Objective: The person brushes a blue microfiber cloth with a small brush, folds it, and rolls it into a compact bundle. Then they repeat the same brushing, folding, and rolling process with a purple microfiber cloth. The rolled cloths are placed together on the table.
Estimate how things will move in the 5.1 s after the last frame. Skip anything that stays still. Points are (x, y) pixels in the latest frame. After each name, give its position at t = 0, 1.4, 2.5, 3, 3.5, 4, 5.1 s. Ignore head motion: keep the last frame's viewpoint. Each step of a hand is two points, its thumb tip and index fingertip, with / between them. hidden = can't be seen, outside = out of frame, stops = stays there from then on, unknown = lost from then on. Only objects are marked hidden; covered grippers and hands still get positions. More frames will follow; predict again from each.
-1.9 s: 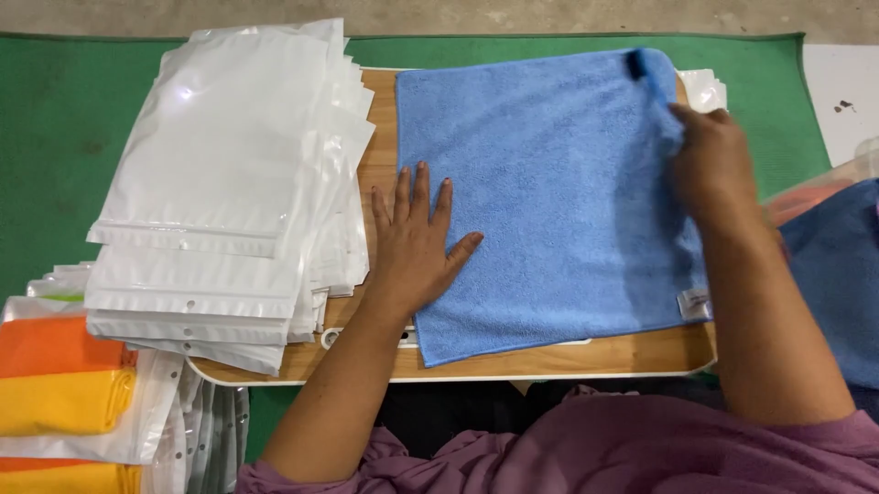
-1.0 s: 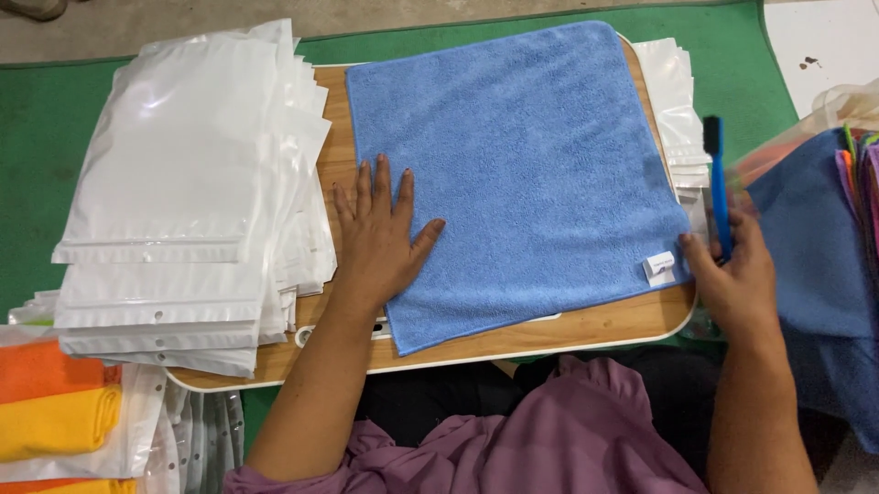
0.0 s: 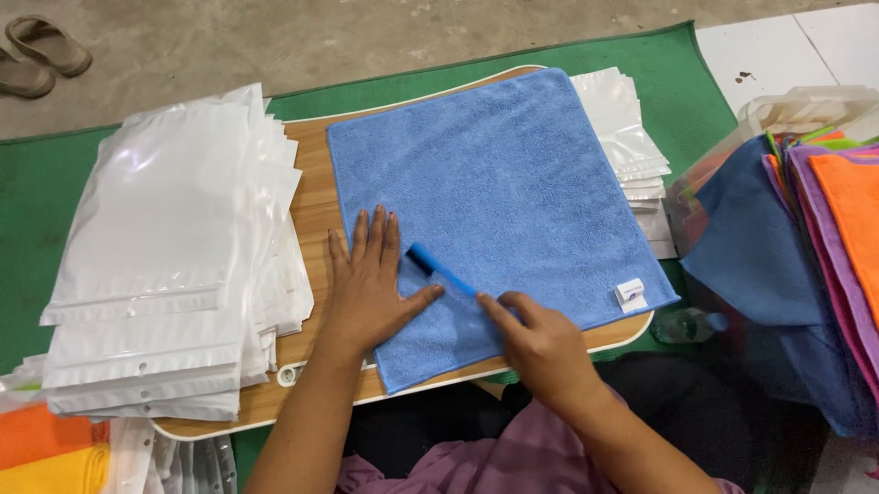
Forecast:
small blue brush with black bristles: (450, 279) (493, 255) (590, 180) (517, 249) (461, 241) (593, 149) (456, 164)
left hand: (448, 289)/(395, 218) (444, 286)/(393, 219) (442, 280)/(391, 220) (444, 285)/(392, 219) (444, 288)/(388, 213) (442, 283)/(387, 218) (422, 218)/(372, 182)
right hand: (509, 323)/(482, 299) (544, 295)/(516, 279) (627, 228)/(609, 199) (569, 299)/(543, 274) (522, 286)/(490, 264) (624, 198)/(611, 174) (503, 192)/(478, 176)

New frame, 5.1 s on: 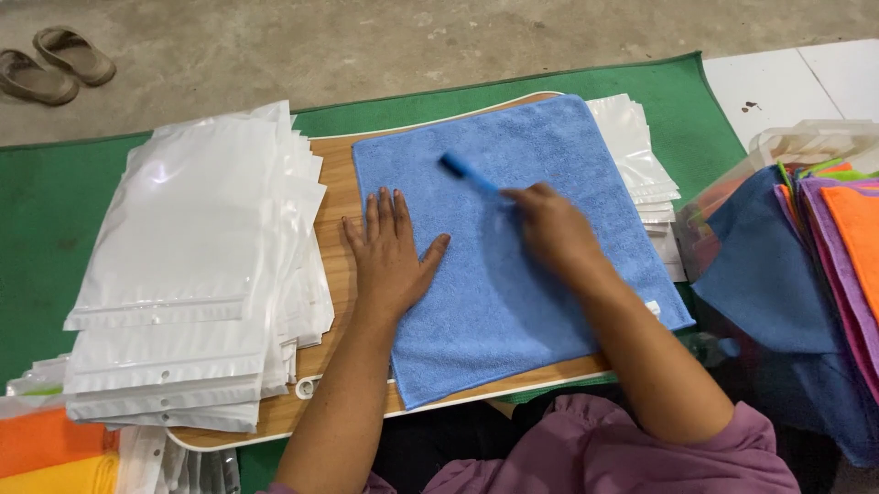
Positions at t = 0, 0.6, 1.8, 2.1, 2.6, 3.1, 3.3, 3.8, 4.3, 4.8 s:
blue microfiber cloth: (508, 250) (508, 250) (508, 250) (508, 250) (508, 250) (508, 250) (508, 250) (512, 246) (508, 278) (484, 230)
small blue brush with black bristles: (481, 182) (478, 157) (546, 147) (568, 152) (590, 223) (681, 225) (662, 265) (678, 252) (728, 244) (603, 118)
left hand: (448, 234)/(398, 197) (448, 234)/(398, 196) (449, 236)/(404, 202) (448, 236)/(402, 197) (448, 237)/(405, 199) (457, 309)/(465, 279) (452, 413)/(461, 388) (421, 397)/(419, 384) (340, 392)/(369, 383) (357, 205)/(370, 195)
right hand: (526, 211)/(502, 194) (524, 187)/(501, 172) (585, 175)/(562, 157) (615, 192)/(592, 170) (649, 276)/(618, 242) (709, 294)/(681, 276) (686, 336)/(666, 305) (692, 319)/(676, 299) (729, 325)/(719, 308) (602, 158)/(604, 156)

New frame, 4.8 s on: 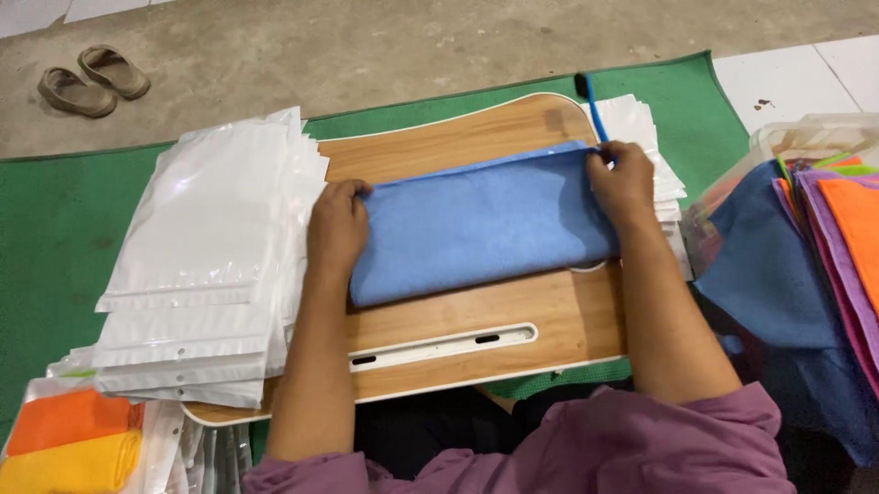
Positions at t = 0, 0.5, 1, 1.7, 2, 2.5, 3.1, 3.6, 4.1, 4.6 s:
blue microfiber cloth: (481, 226) (478, 229) (478, 225) (477, 218) (469, 199) (459, 195) stops
small blue brush with black bristles: (595, 117) (588, 110) (591, 115) (604, 75) (489, 135) (530, 139) (477, 172) (503, 159) (573, 173) (527, 244)
left hand: (355, 201)/(368, 191) (353, 199)/(361, 192) (355, 207)/(357, 182) (428, 225)/(413, 190) (419, 215)/(394, 188) (412, 213)/(384, 188) (412, 212)/(383, 188) (430, 264)/(400, 229) (418, 279)/(387, 244) (409, 279)/(387, 247)
right hand: (595, 156)/(597, 153) (585, 154)/(594, 152) (584, 156)/(594, 147) (595, 130)/(594, 117) (534, 178)/(514, 153) (565, 177)/(551, 158) (526, 204)/(496, 183) (547, 205)/(527, 175) (607, 223)/(594, 190) (569, 296)/(553, 270)

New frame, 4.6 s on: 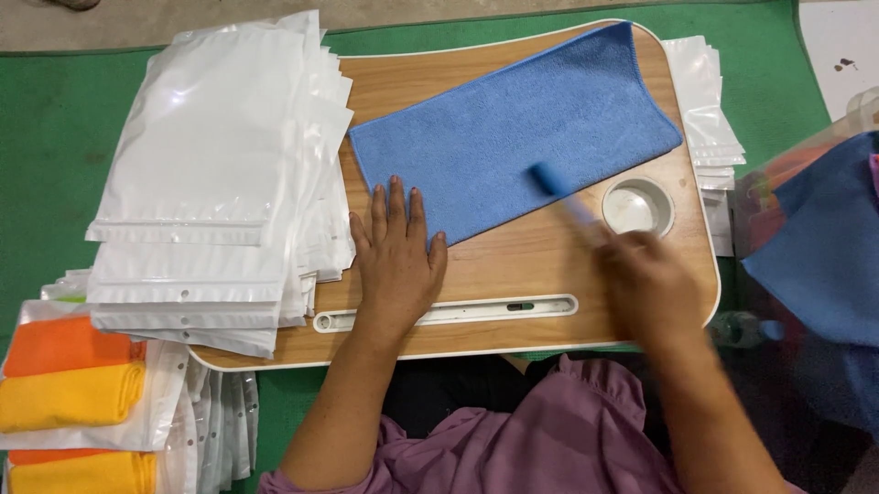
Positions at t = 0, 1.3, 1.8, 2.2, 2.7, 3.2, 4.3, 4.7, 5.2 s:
blue microfiber cloth: (514, 137) (508, 149) (513, 146) (560, 8) (548, 187) (543, 181) (543, 181) (543, 181) (539, 193)
small blue brush with black bristles: (574, 206) outside outside (691, 27) (756, 86) (527, 156) (529, 233) (701, 173) (707, 184)
left hand: (440, 234)/(416, 195) (368, 159)/(373, 119) (364, 149)/(372, 138) (340, 119)/(341, 95) (449, 291)/(430, 266) (463, 246)/(418, 200) (468, 249)/(414, 188) (481, 276)/(429, 187) (480, 292)/(431, 193)
right hand: (614, 268)/(601, 238) (610, 49)/(627, 51) (613, 62)/(638, 32) unknown

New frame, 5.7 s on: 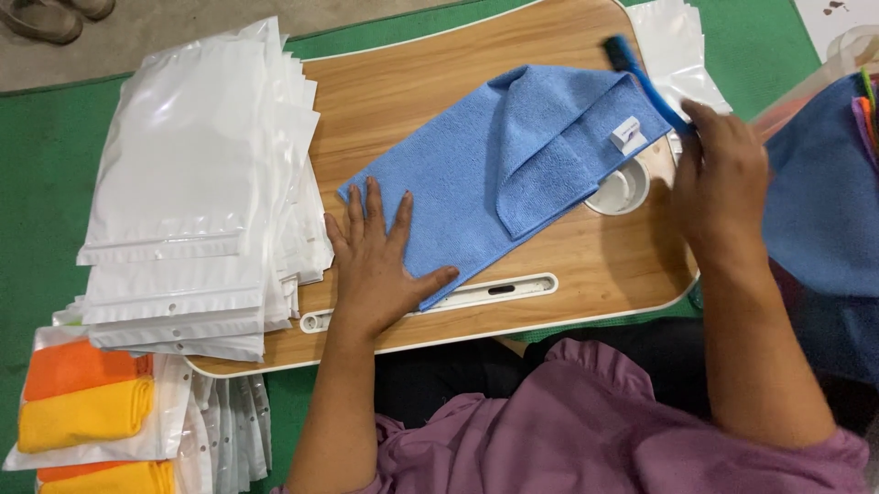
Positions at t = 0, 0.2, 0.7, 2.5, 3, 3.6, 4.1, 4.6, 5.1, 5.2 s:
blue microfiber cloth: (503, 173) (503, 173) (503, 173) (537, 62) (515, 234) (520, 278) (441, 184) (476, 204) (515, 202) (515, 198)
small blue brush with black bristles: (652, 93) (605, 43) (563, 42) (581, 60) stops
left hand: (456, 271)/(408, 192) (453, 275)/(406, 195) (445, 284)/(409, 211) (292, 185)/(293, 147) (365, 334)/(375, 314) (300, 283)/(298, 283) (406, 377)/(414, 355) (452, 341)/(474, 295) (428, 236)/(389, 164) (439, 237)/(405, 172)
right hand: (689, 141)/(683, 104) (654, 73)/(633, 53) (606, 64)/(594, 37) outside (693, 284)/(662, 271) (745, 151)/(733, 141) (638, 52)/(598, 25) (505, 323)/(486, 319) (589, 209)/(589, 168) (585, 238)/(612, 176)

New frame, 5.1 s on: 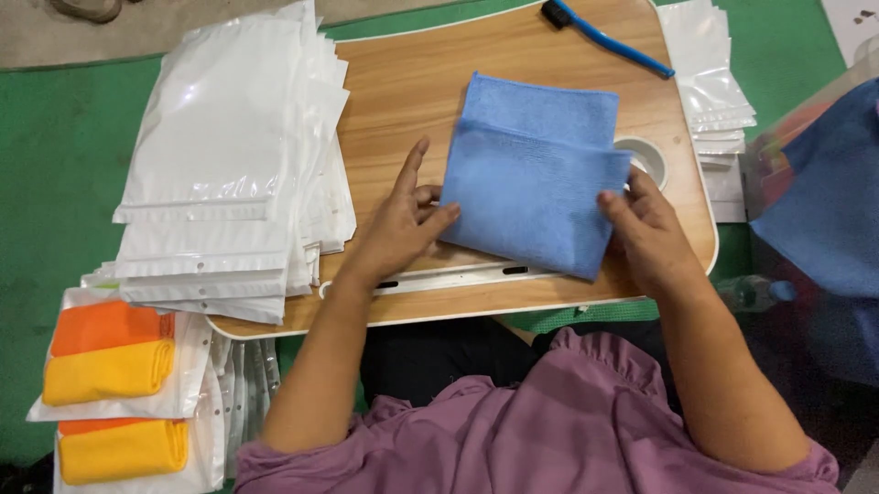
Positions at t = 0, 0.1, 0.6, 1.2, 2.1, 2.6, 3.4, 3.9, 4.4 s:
blue microfiber cloth: (533, 178) (533, 177) (530, 181) (507, 179) (509, 178) (509, 177) (508, 179) (512, 171) (509, 169)
left hand: (446, 210)/(413, 139) (456, 213)/(428, 149) (453, 240)/(459, 219) (439, 232)/(442, 209) (502, 240)/(493, 195) (502, 239)/(493, 194) (458, 181)/(457, 155) (462, 154)/(464, 122) (514, 231)/(508, 171)
right hand: (605, 194)/(606, 155) (599, 223)/(629, 165) (581, 240)/(585, 207) (574, 219)/(571, 197) (508, 238)/(510, 189) (506, 254)/(508, 195) (562, 185)/(564, 160) (570, 162)/(571, 144) (527, 195)/(523, 158)

